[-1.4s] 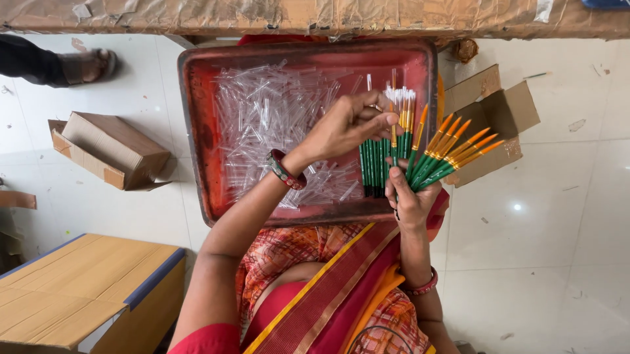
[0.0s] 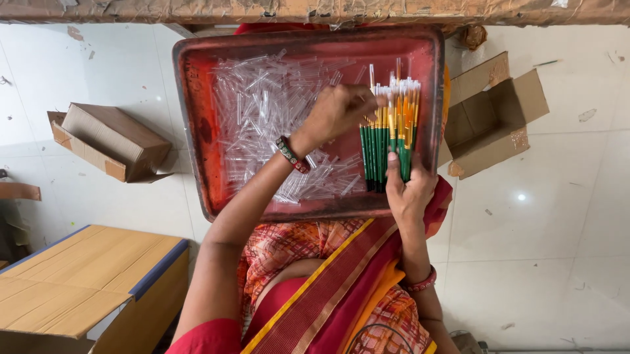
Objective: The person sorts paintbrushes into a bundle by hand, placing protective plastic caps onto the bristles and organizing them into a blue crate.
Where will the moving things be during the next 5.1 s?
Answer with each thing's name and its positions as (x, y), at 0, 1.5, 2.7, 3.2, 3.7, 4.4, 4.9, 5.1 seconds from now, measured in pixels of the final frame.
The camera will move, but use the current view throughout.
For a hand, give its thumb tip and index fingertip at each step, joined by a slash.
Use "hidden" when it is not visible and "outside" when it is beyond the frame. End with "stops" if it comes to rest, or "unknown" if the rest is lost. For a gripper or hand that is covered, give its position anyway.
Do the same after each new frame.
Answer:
bunch of green paintbrushes: (405, 143) (418, 151) (416, 157) (407, 142) (426, 141) (418, 143) (419, 157) (417, 153)
handful of clear plastic caps: (377, 96) (388, 115) (376, 86) hidden hidden hidden (379, 83) (390, 107)
left hand: (380, 110)/(377, 112) (394, 123)/(386, 126) (369, 90)/(384, 89) (362, 91)/(361, 90) (348, 95)/(355, 98) (352, 131)/(347, 119) (377, 92)/(396, 88) (388, 119)/(392, 125)
right hand: (393, 156)/(396, 156) (392, 161)/(389, 155) (387, 171)/(386, 165) (395, 148)/(404, 144) (407, 147)/(412, 135) (411, 150)/(397, 144) (396, 168)/(390, 169) (395, 161)/(390, 160)

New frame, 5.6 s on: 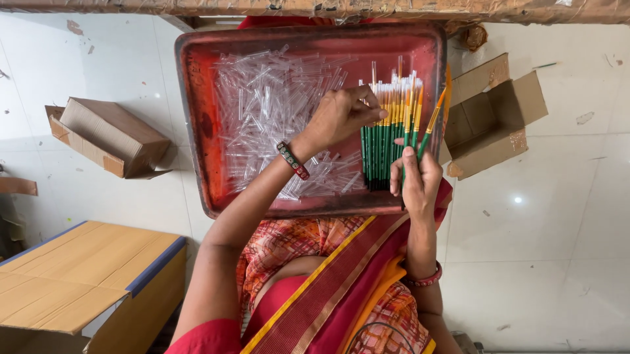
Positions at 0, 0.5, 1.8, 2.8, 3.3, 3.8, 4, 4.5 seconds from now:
bunch of green paintbrushes: (416, 143) (413, 155) (416, 142) (399, 141) (402, 142) (393, 151) (392, 141) hidden
handful of clear plastic caps: (377, 106) (379, 82) (357, 150) (378, 96) (387, 96) (380, 77) (387, 96) hidden
left hand: (378, 113)/(367, 110) (376, 87)/(393, 87) (358, 157)/(361, 154) (381, 104)/(375, 101) (386, 106)/(391, 97) (375, 73)/(391, 72) (387, 99)/(392, 98) (374, 143)/(365, 128)
right hand: (409, 149)/(398, 144) (393, 166)/(389, 161) (408, 148)/(400, 137) (391, 148)/(391, 144) (405, 152)/(394, 142) (390, 162)/(384, 154) (390, 152)/(382, 146) (397, 147)/(407, 136)

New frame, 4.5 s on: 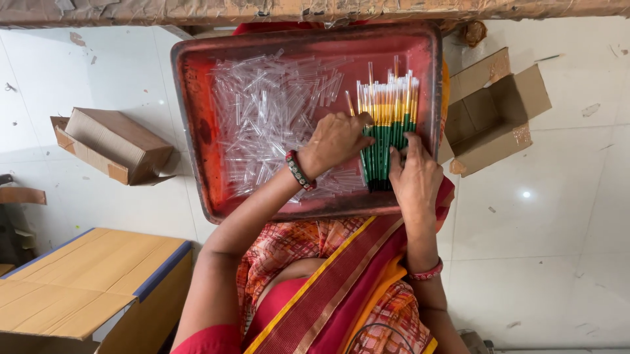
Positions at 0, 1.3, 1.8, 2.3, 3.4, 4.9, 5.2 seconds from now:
bunch of green paintbrushes: hidden outside outside outside outside (387, 127) (391, 126)
left hand: (373, 142)/(364, 128) (382, 171)/(372, 169) (391, 171)/(388, 165) (397, 170)/(394, 166) (391, 163)/(389, 160) (402, 119)/(402, 106) (403, 124)/(410, 111)
right hand: (396, 147)/(406, 135) outside outside outside outside (351, 154)/(359, 150) (353, 154)/(360, 152)

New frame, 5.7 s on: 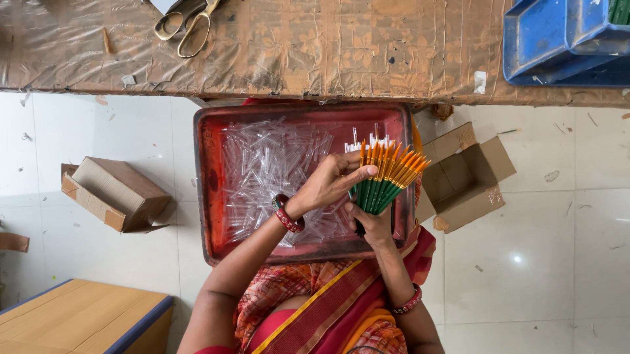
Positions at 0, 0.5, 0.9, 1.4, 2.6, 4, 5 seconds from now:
bunch of green paintbrushes: (382, 187) (406, 187) (426, 187) (417, 192) (404, 197) (388, 191) (407, 213)
handful of clear plastic caps: hidden hidden hidden (354, 154) hidden (332, 138) (370, 164)
left hand: (373, 171)/(378, 162) (358, 146)/(360, 136) (336, 159)/(326, 155) (351, 162)/(346, 154) (349, 192)/(335, 186) (330, 155)/(326, 152) (365, 161)/(372, 165)
right hand: (349, 204)/(354, 199) (374, 195)/(374, 193) (394, 186)/(397, 182) (386, 196)/(389, 187) (389, 194)/(401, 199) (386, 191)/(396, 195) (376, 217)/(382, 210)

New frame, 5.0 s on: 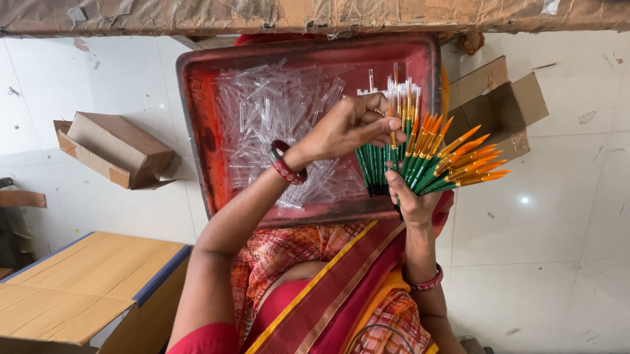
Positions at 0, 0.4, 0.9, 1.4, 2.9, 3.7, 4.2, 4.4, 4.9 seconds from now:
bunch of green paintbrushes: (430, 167) (419, 146) (454, 150) (436, 173) (435, 166) (400, 159) (409, 142) (425, 144) (435, 168)
handful of clear plastic caps: (391, 111) (387, 103) (382, 92) (377, 81) (386, 83) (376, 108) (377, 102) (377, 99) (378, 90)
left hand: (385, 108)/(393, 113) (368, 161)/(356, 158) (369, 178)/(361, 178) (372, 86)/(391, 79) (384, 93)/(400, 87) (382, 108)/(377, 112) (341, 154)/(344, 154) (346, 154)/(347, 154) (375, 101)/(391, 93)
right hand: (393, 172)/(400, 164) (407, 143)/(420, 148) (419, 148)/(416, 148) (392, 177)/(394, 169) (399, 167)/(398, 162) (393, 154)/(401, 152) (407, 142)/(415, 150) (397, 147)/(401, 142) (394, 171)/(399, 162)

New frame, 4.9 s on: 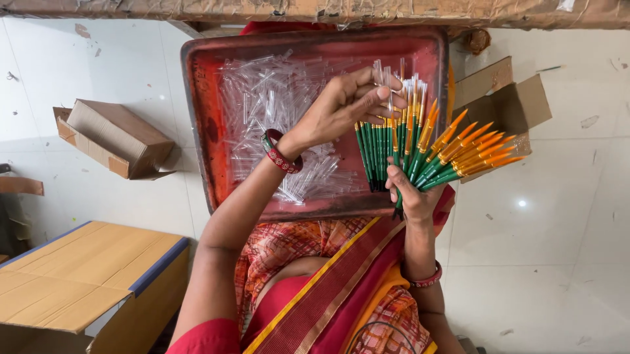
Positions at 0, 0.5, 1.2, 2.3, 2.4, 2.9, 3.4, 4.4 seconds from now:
bunch of green paintbrushes: (436, 164) (408, 152) (460, 154) (439, 156) (436, 154) (429, 154) (432, 153) (433, 148)
handful of clear plastic caps: (384, 84) (381, 106) (363, 88) hidden hidden hidden hidden hidden
left hand: (381, 94)/(397, 86) (389, 114)/(380, 115) (369, 96)/(366, 83) (394, 105)/(400, 93) (393, 103)/(404, 93) (395, 107)/(416, 91) (395, 111)/(409, 103) (385, 107)/(388, 96)
right hand: (395, 167)/(401, 158) (395, 148)/(403, 144) (423, 152)/(426, 149) (407, 154)/(406, 154) (402, 157)/(403, 156) (392, 160)/(398, 153) (388, 162)/(399, 154) (394, 156)/(403, 149)

